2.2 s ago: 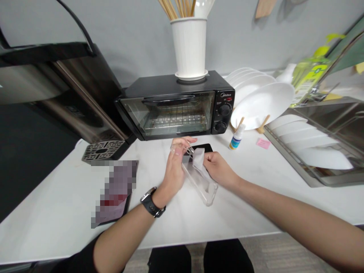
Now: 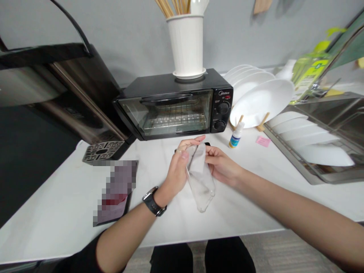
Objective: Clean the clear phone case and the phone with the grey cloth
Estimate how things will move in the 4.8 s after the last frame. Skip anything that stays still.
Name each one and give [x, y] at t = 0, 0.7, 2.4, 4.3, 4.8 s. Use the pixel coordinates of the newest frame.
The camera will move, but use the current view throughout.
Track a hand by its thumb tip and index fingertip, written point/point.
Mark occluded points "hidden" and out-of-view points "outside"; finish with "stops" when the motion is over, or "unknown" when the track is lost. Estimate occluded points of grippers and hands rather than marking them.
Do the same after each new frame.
clear phone case: [200, 178] [200, 183] [200, 172] [201, 168] hidden
grey cloth: [200, 171] [200, 172] hidden hidden [181, 163]
left hand: [187, 150]/[202, 147] [189, 148]/[206, 142] [174, 143]/[189, 133] [196, 153]/[199, 134] unknown

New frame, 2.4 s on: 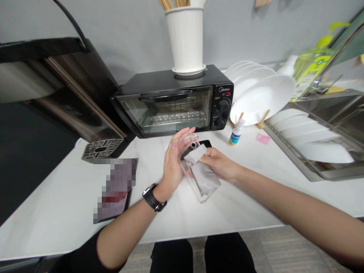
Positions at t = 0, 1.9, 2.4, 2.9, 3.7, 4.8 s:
clear phone case: [200, 170] [200, 166] hidden hidden [182, 152] [186, 154]
grey cloth: hidden hidden [181, 161] [190, 187] [179, 161] [190, 151]
left hand: [173, 141]/[188, 130] [196, 150]/[199, 131] unknown

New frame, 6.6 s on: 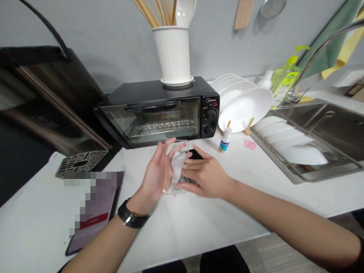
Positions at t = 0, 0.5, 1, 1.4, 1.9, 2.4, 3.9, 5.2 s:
clear phone case: [177, 165] [176, 171] [169, 164] [192, 192] [193, 195] [199, 205] [187, 198] [187, 198]
grey cloth: [178, 168] [180, 176] [169, 180] [207, 152] [200, 156] [196, 191] [176, 163] [174, 167]
pink phone with black screen: [195, 155] [195, 155] [195, 155] [195, 155] [182, 161] [188, 160] [179, 156] [184, 163]
left hand: [163, 142]/[177, 139] [166, 145]/[181, 145] [157, 142]/[168, 140] [201, 175]/[198, 158] [181, 164]/[185, 149] [192, 168]/[192, 150] [173, 148]/[183, 147] [177, 153]/[188, 151]
right hand: [174, 193]/[178, 179] [175, 203]/[177, 183] [176, 196]/[175, 197] [208, 153]/[205, 146] [205, 157]/[199, 158] [198, 191]/[195, 203] [182, 174]/[172, 155] [184, 190]/[170, 169]

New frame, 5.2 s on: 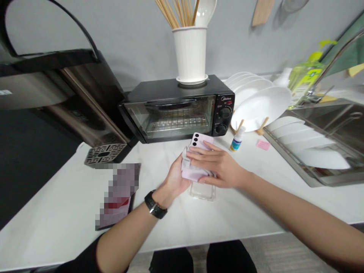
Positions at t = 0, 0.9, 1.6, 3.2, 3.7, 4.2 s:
grey cloth: [188, 161] [189, 160] [200, 135] [205, 135] [207, 136] [199, 141]
left hand: [190, 148]/[200, 147] [189, 147]/[201, 147] [187, 147]/[199, 144] [178, 142]/[200, 148] [189, 148]/[201, 147] [198, 154]/[202, 161]
right hand: [197, 182]/[184, 162] [198, 185]/[186, 171] [200, 159]/[194, 143] [204, 157]/[195, 146] [200, 162]/[200, 131] [204, 169]/[190, 152]

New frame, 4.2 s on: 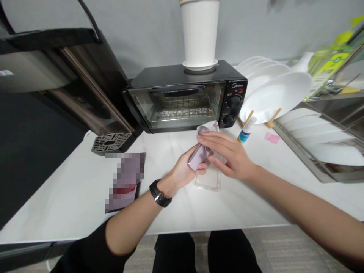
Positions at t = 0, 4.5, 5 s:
grey cloth: [208, 130] [185, 150] [201, 149]
pink phone with black screen: [201, 152] [205, 141] [203, 146]
left hand: [205, 144]/[208, 151] [200, 144]/[202, 145] [203, 144]/[202, 152]
right hand: [211, 160]/[198, 141] [208, 162]/[187, 152] [209, 157]/[191, 147]

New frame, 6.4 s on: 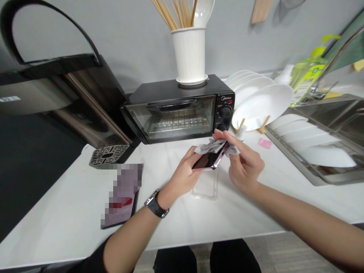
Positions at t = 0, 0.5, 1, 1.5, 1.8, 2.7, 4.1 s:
grey cloth: [219, 147] [208, 140] [206, 155] [207, 158] [203, 139] [210, 136] [210, 147]
pink phone with black screen: [210, 155] [206, 153] [201, 160] [202, 163] [201, 149] [200, 153] [197, 151]
left hand: [210, 164]/[215, 154] [204, 158]/[209, 149] [201, 159]/[207, 157] [199, 161]/[204, 160] [187, 159]/[196, 142] [184, 158]/[196, 137] [182, 156]/[192, 137]
right hand: [231, 153]/[226, 135] [214, 159]/[207, 135] [211, 168]/[202, 147] [220, 167]/[204, 156] [210, 147]/[206, 129] [207, 142]/[211, 150] [203, 154]/[203, 152]

